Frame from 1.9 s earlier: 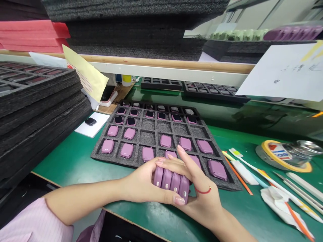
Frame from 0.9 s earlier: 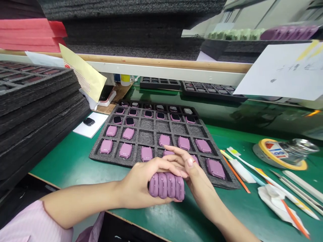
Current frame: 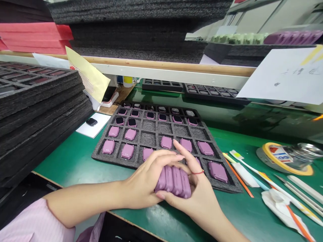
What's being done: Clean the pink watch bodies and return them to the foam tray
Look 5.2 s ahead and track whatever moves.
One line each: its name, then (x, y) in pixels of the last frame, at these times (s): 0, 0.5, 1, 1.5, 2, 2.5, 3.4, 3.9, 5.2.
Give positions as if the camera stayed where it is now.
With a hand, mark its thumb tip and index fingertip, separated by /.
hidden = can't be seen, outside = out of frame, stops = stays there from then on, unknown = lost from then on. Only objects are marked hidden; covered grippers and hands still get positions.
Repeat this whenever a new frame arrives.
pink watch body: (185, 184) (186, 186) (171, 181) (172, 171) (173, 174) (173, 177) (173, 176) (176, 178) (147, 137)
pink watch body: (177, 181) (177, 180) (163, 174) (161, 173) (164, 174) (164, 175) (161, 175) (161, 173) (160, 177)
pink watch body: (169, 179) (169, 175) (158, 170) (154, 173) (156, 174) (155, 174) (154, 175) (155, 173) (155, 177)
pink watch body: (160, 180) (161, 171) (152, 167) (148, 171) (150, 172) (150, 173) (148, 174) (150, 169) (149, 178)
left hand: (179, 200)/(184, 159) (188, 190)/(178, 161) (181, 175)/(182, 173) (166, 159)/(177, 172) (166, 162)/(178, 175) (163, 161)/(188, 182) (164, 163)/(178, 169) (168, 160)/(173, 166) (163, 155)/(174, 178)
right hand: (155, 189)/(173, 141) (161, 182)/(185, 142) (159, 183)/(164, 149) (178, 175)/(182, 179) (176, 182)/(180, 183) (169, 189)/(177, 159) (206, 211)/(178, 191) (169, 185)/(174, 162) (160, 185)/(169, 174)

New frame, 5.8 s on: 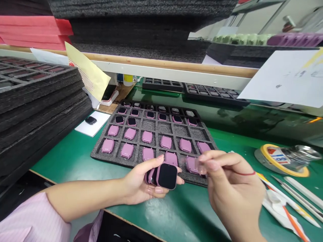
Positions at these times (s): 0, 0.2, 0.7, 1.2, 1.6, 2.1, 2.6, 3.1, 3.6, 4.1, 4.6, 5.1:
pink watch body: (167, 176) (167, 177) (168, 178) (167, 175) (170, 181) (169, 177) (195, 131) stops
pink watch body: (155, 176) (158, 174) (159, 173) (155, 171) (159, 167) (155, 174) (155, 181) (156, 177) (167, 177) (169, 173) (165, 172) (162, 174)
pink watch body: (149, 176) (150, 177) (150, 177) (150, 177) (152, 169) (150, 178) (150, 182) (151, 177) (153, 179) (154, 179) (153, 178) (152, 173)
left hand: (166, 154)/(178, 173) (165, 155)/(180, 173) (165, 156)/(179, 174) (165, 156)/(178, 171) (173, 163)/(170, 177) (169, 155)/(176, 180) (170, 165)/(171, 178) (163, 152)/(171, 174) (166, 151)/(184, 172) (168, 155)/(182, 173) (168, 153)/(181, 172) (169, 157)/(172, 174)
right hand: (203, 158)/(206, 168) (213, 155)/(217, 154) (193, 171)/(193, 169) (192, 209)/(169, 190) (164, 187)/(167, 164) (168, 184)/(167, 162) (199, 132)/(195, 128) (159, 186)/(166, 183) (211, 152)/(208, 158) (193, 174)/(192, 171) (208, 208)/(177, 185) (161, 190)/(165, 161)

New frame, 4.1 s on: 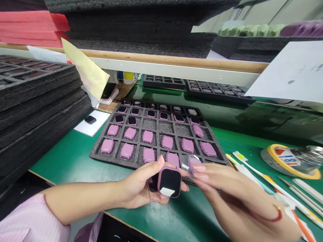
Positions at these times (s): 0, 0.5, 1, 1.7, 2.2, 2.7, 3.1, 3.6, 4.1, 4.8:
pink watch body: (170, 182) (165, 179) (161, 181) (164, 179) (187, 130) stops
pink watch body: (154, 182) (155, 182) (154, 176) (155, 181) (156, 178) (159, 186) (164, 179) (165, 175) (166, 179) (168, 181)
left hand: (169, 158)/(184, 176) (169, 155)/(182, 175) (170, 160)/(173, 176) (171, 157)/(175, 171) (174, 161)/(168, 177) (179, 167)/(173, 196) (170, 159)/(178, 183) (162, 148)/(177, 173) (166, 151)/(184, 179) (168, 151)/(180, 179)
right hand: (195, 178)/(195, 175) (212, 216)/(178, 191) (161, 194)/(166, 164) (168, 182)/(168, 162) (189, 128)/(186, 123) (194, 133)/(196, 127) (199, 130)/(195, 126) (164, 184)/(167, 187) (216, 152)/(215, 160) (208, 215)/(175, 196)

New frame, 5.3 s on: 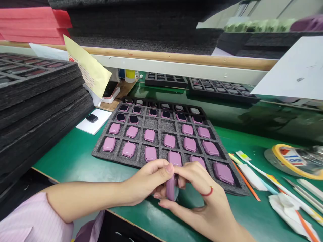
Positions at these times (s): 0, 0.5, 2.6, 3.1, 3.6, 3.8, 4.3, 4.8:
pink watch body: (171, 184) (169, 182) hidden (167, 125) stops
bunch of four pink watch bodies: (129, 114) (129, 114) (121, 106) (135, 111) (144, 112) (167, 146) (181, 176) (180, 178)
left hand: (177, 163)/(176, 180) (172, 150)/(184, 185) unknown
right hand: (163, 196)/(167, 169) (165, 197)/(171, 166) (120, 109)/(122, 105) (133, 111)/(135, 108) (139, 119)/(141, 107) (157, 148)/(157, 128) (167, 175)/(182, 137) (167, 177)/(181, 140)

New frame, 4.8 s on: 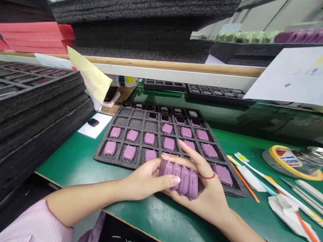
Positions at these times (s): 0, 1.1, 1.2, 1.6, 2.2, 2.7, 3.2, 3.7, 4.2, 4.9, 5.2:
bunch of four pink watch bodies: (179, 179) (179, 181) (178, 181) (171, 179) (171, 186) (171, 185) (173, 189) (168, 179) (168, 179) (168, 179) (170, 182)
left hand: (185, 178)/(180, 175) (192, 211)/(192, 185) (191, 210)/(192, 185) (192, 204)/(185, 182) (191, 210)/(191, 181) (189, 209)/(191, 180) (188, 210)/(191, 181) (181, 190)/(182, 169) (177, 183)/(182, 168) (180, 188)/(182, 169) (181, 194)/(184, 172)
right hand: (167, 180)/(179, 143) (162, 189)/(185, 140) (162, 189)/(186, 140) (158, 199)/(175, 145) (158, 199)/(160, 160) (166, 199)/(161, 160) (195, 168)/(157, 160) (183, 185)/(172, 154) (179, 177)/(169, 153) (178, 173)/(168, 151) (187, 167)/(168, 155)

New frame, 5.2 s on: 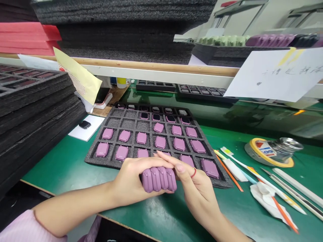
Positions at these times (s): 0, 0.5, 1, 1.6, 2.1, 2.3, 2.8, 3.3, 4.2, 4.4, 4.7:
bunch of four pink watch bodies: (159, 179) (163, 186) (168, 182) (163, 181) (164, 179) (165, 180) (163, 180) (161, 180) stops
left hand: (170, 190)/(172, 169) (177, 197)/(181, 181) (179, 221)/(164, 143) (185, 215)/(166, 153) (183, 214)/(166, 154) (183, 213)/(168, 156) (176, 197)/(167, 157) (174, 195)/(165, 155) (183, 203)/(164, 154) (183, 212)/(162, 151) (182, 204)/(161, 151)
right hand: (174, 163)/(157, 153) (163, 189)/(154, 148) (154, 186)/(176, 137) (151, 192)/(154, 156) (150, 190)/(158, 149) (150, 191)/(158, 151) (152, 183)/(156, 151) (151, 181)/(151, 154) (151, 181)/(150, 155) (149, 182)/(152, 151) (148, 182)/(157, 142)

